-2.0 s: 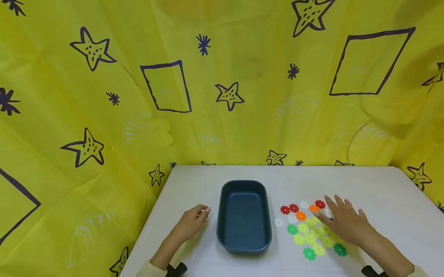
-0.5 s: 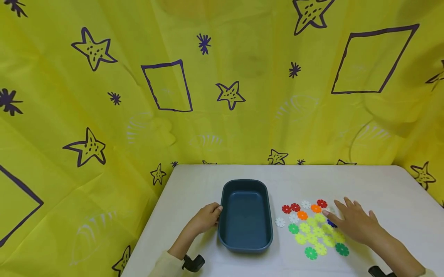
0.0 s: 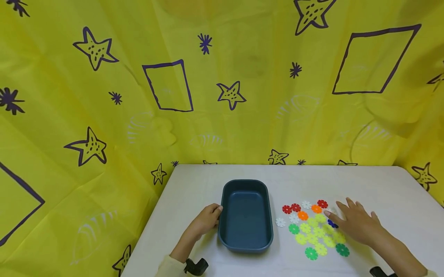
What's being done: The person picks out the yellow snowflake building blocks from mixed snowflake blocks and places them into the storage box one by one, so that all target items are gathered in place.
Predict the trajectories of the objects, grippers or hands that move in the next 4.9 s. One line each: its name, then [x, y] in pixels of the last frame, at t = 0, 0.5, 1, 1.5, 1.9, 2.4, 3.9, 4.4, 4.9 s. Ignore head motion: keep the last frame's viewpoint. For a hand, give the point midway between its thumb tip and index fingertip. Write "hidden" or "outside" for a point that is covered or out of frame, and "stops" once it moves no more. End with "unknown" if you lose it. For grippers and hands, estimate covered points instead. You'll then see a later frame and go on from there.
yellow snowflake block: [321, 218] [321, 218] [321, 218] [321, 218] [321, 218] [320, 217] [318, 215] [310, 206] [288, 200]
right hand: [335, 210] [338, 211] [340, 214] [336, 217] [329, 219] [325, 219] [325, 214] [316, 205] [294, 200]

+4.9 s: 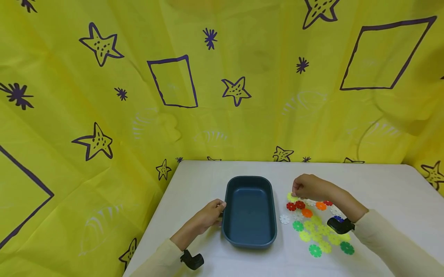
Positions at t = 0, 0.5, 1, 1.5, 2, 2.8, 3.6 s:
yellow snowflake block: [293, 197] [267, 198] [253, 210] [242, 218] [239, 226] [235, 231] [235, 231]
right hand: [298, 197] [272, 198] [257, 209] [247, 216] [242, 223] [239, 228] [254, 199]

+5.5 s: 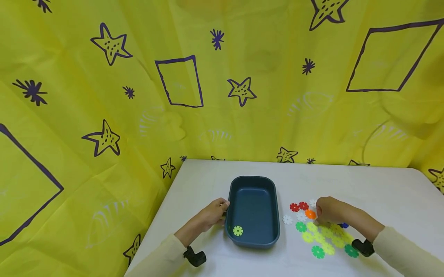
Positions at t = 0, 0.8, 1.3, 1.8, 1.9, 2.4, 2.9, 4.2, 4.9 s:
yellow snowflake block: hidden [320, 220] [320, 219] [320, 219] [320, 218] [308, 206] [285, 190] [246, 201] [240, 211]

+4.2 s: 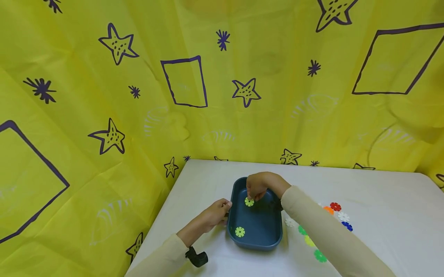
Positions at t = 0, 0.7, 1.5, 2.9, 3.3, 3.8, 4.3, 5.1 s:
yellow snowflake block: [249, 202] [242, 212] [240, 220] stops
right hand: [254, 200] [245, 210] [245, 217] [246, 212] [261, 198] [297, 194] [319, 212] [316, 230]

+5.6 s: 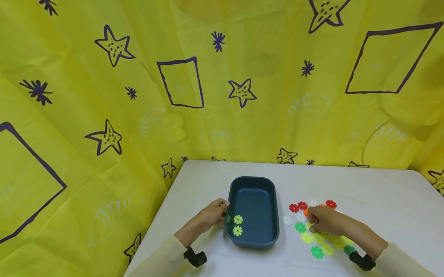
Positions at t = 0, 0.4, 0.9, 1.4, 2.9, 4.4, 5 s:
yellow snowflake block: [310, 227] [311, 226] [311, 226] [314, 227] [296, 198] [250, 194] [241, 201]
right hand: [314, 227] [312, 228] [312, 228] [319, 226] [301, 198] [254, 193] [246, 199]

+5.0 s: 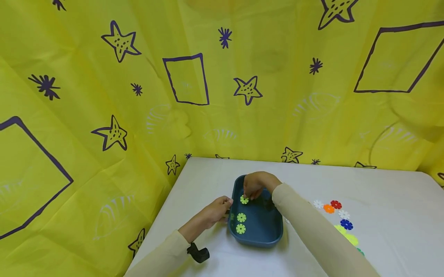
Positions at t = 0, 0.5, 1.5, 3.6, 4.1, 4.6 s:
right hand: [250, 198] [248, 203] [246, 206] unknown

